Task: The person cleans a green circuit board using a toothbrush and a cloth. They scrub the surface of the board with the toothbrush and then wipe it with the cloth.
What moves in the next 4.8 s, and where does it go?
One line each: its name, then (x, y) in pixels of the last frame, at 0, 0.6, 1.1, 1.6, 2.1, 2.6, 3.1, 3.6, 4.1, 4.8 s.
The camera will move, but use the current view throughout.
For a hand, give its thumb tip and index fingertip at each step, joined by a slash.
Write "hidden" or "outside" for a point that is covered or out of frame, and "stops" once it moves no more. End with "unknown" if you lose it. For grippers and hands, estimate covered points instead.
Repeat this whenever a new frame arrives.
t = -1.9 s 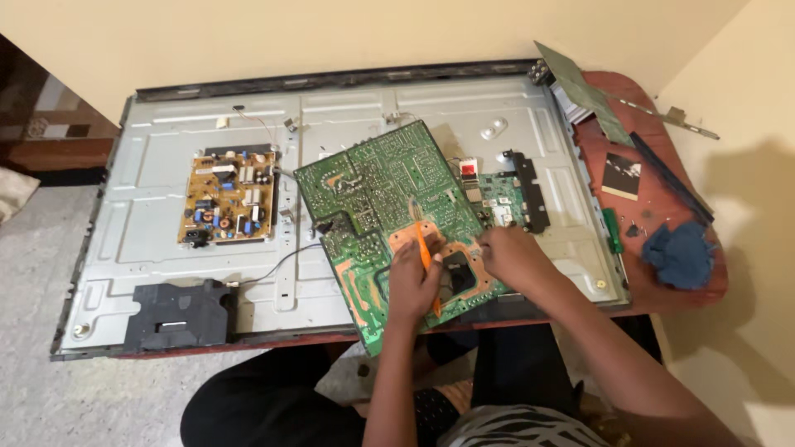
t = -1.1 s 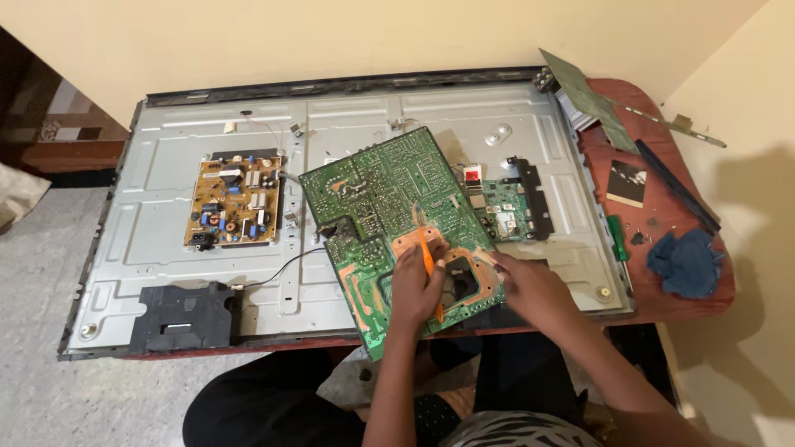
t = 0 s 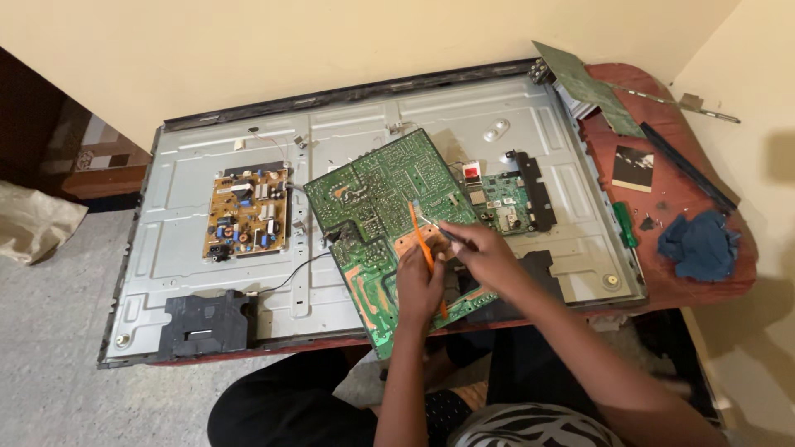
orange toothbrush: (426, 252) (423, 224) (441, 215) (427, 214) (432, 213) (422, 217) (428, 219) (435, 256) (438, 260) (477, 310)
thin dark-handled metal tool: (450, 235) (522, 248) (555, 266) (560, 262) (580, 257) (582, 255) (579, 260) (576, 262) (576, 264) (555, 266)
left hand: (440, 255)/(438, 244) (420, 243)/(406, 222) (436, 244)/(436, 211) (430, 238)/(419, 211) (420, 234)/(426, 208) (405, 230)/(423, 205) (412, 232)/(428, 213) (415, 271)/(432, 254) (435, 275)/(446, 250) (466, 323)/(472, 306)
right hand: (451, 244)/(439, 220) (519, 256)/(515, 234) (549, 272)/(546, 250) (558, 272)/(554, 248) (574, 268)/(572, 244) (577, 262)/(579, 239) (570, 270)/(574, 244) (567, 273)/(571, 247) (567, 275)/(569, 248) (560, 272)/(553, 257)

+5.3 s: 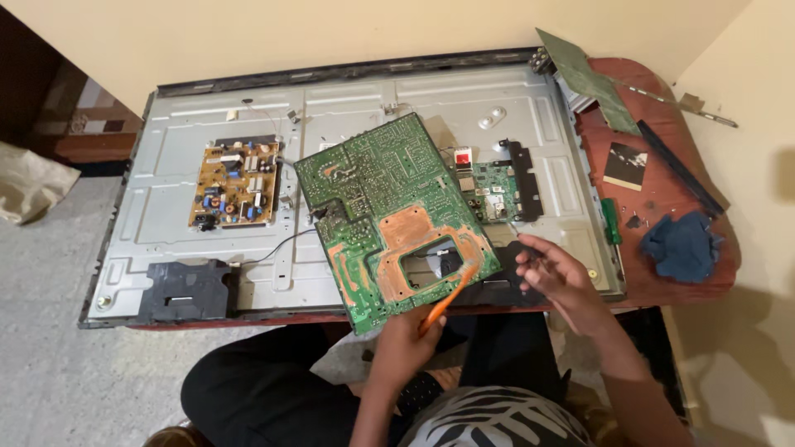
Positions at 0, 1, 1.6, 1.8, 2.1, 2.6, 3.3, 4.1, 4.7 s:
orange toothbrush: (442, 305) (443, 300) (446, 303) (449, 308) (459, 317) (484, 327) (499, 325) (557, 294) hidden
thin dark-handled metal tool: (532, 253) (506, 260) (506, 259) (504, 265) (497, 270) (497, 269) (499, 266) (485, 264) (483, 270)
left hand: (443, 322)/(435, 315) (437, 321)/(431, 303) (442, 326)/(436, 306) (450, 328)/(441, 306) (466, 335)/(454, 317) (494, 335)/(481, 348) (509, 323)/(508, 346) (522, 304)/(529, 305) (463, 289)/(454, 272)
right hand: (529, 271)/(521, 242) (505, 258)/(497, 255) (492, 261)/(490, 258) (484, 265)/(492, 261) (476, 265)/(498, 274) (475, 261)/(498, 274) (482, 259)/(501, 271) (467, 263)/(484, 267) (468, 265)/(487, 271)

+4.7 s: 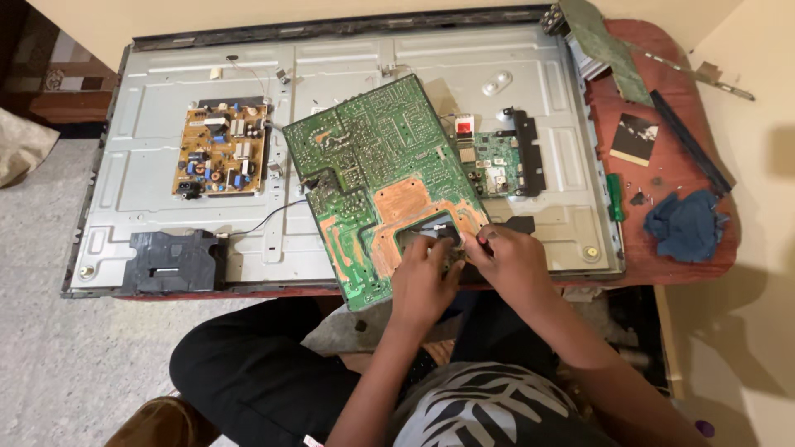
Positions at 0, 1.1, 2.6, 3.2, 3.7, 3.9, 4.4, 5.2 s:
orange toothbrush: hidden (456, 200) (416, 257) (426, 285) (434, 289) stops
thin dark-handled metal tool: (481, 245) (482, 241) (483, 244) (489, 249) (519, 250) (510, 238) (500, 253) (499, 252)
left hand: (459, 265)/(450, 247) (447, 262)/(444, 249) (400, 268)/(387, 257) (418, 311)/(407, 308) (429, 316)/(420, 298) stops
right hand: (466, 240)/(485, 247) (463, 240)/(484, 249) (462, 239)/(483, 248) (471, 244)/(489, 254) (499, 241)/(499, 249) (492, 230)/(493, 235) (485, 253)/(484, 247) (479, 252)/(479, 245)

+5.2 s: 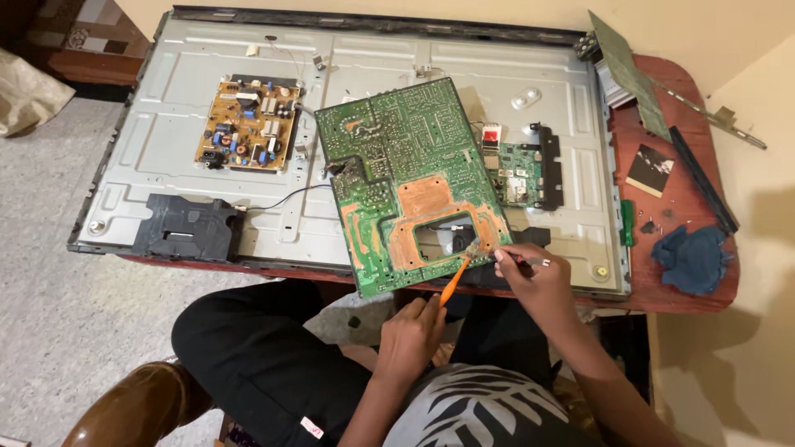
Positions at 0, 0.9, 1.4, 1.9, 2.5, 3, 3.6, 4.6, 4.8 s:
orange toothbrush: (448, 289) (396, 234) (416, 202) (395, 199) (400, 207) stops
thin dark-handled metal tool: (518, 258) (473, 220) (479, 216) (473, 214) stops
left hand: (443, 312)/(438, 295) (401, 263)/(390, 251) (410, 231)/(403, 216) (391, 223)/(388, 211) (399, 231)/(392, 212) stops
right hand: (499, 256)/(499, 249) (459, 216)/(465, 212) (461, 212)/(466, 210) (459, 213)/(464, 211) (460, 215)/(466, 214) (458, 216)/(460, 209) (456, 224)/(454, 212) stops

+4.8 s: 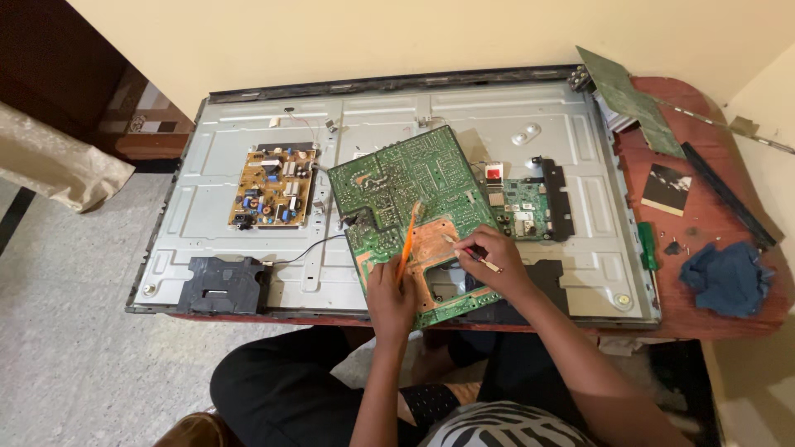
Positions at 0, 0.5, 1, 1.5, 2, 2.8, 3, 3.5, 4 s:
orange toothbrush: (405, 251) (404, 250) (400, 246) (396, 258) (397, 283) (395, 255) (399, 250) (406, 273) (412, 285)
thin dark-handled metal tool: (473, 255) (473, 255) (474, 255) (475, 253) (474, 252) (502, 225) stops
left hand: (406, 275)/(398, 256) (409, 274)/(393, 250) (395, 278)/(392, 256) (385, 298)/(385, 274) (384, 309)/(385, 290) (378, 291)/(384, 265) (382, 281)/(388, 257) (382, 302)/(392, 279) (391, 312)/(399, 291)
right hand: (459, 257)/(458, 249) (459, 255)/(458, 248) (458, 255)/(458, 248) (459, 254)/(458, 247) (458, 252)/(458, 247) (492, 227)/(491, 221) stops

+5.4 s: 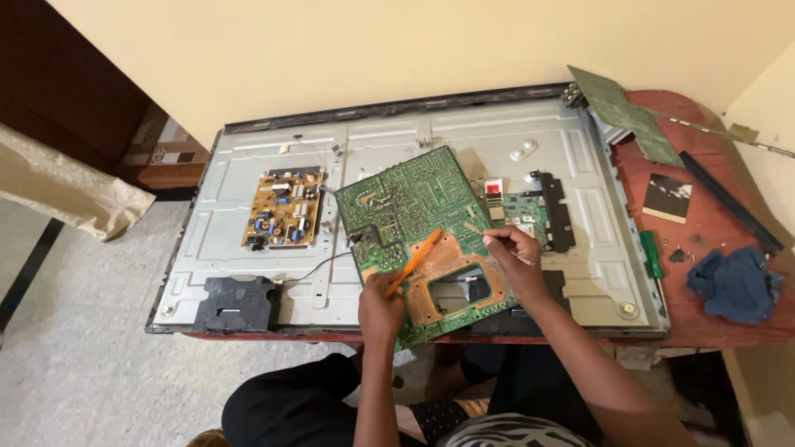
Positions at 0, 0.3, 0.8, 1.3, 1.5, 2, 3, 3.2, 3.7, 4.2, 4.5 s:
orange toothbrush: (411, 264) (416, 270) (427, 286) (395, 262) (407, 257) (416, 267) (396, 253) (401, 258) (412, 293) (398, 268) (412, 287)
left hand: (395, 292)/(397, 274) (398, 297)/(403, 276) (407, 308)/(409, 292) (379, 290)/(383, 269) (387, 279)/(393, 261) (389, 291)/(399, 269) (374, 274)/(383, 255) (379, 278)/(386, 262) (383, 303)/(395, 287) (373, 289)/(380, 273) (378, 301)/(389, 288)

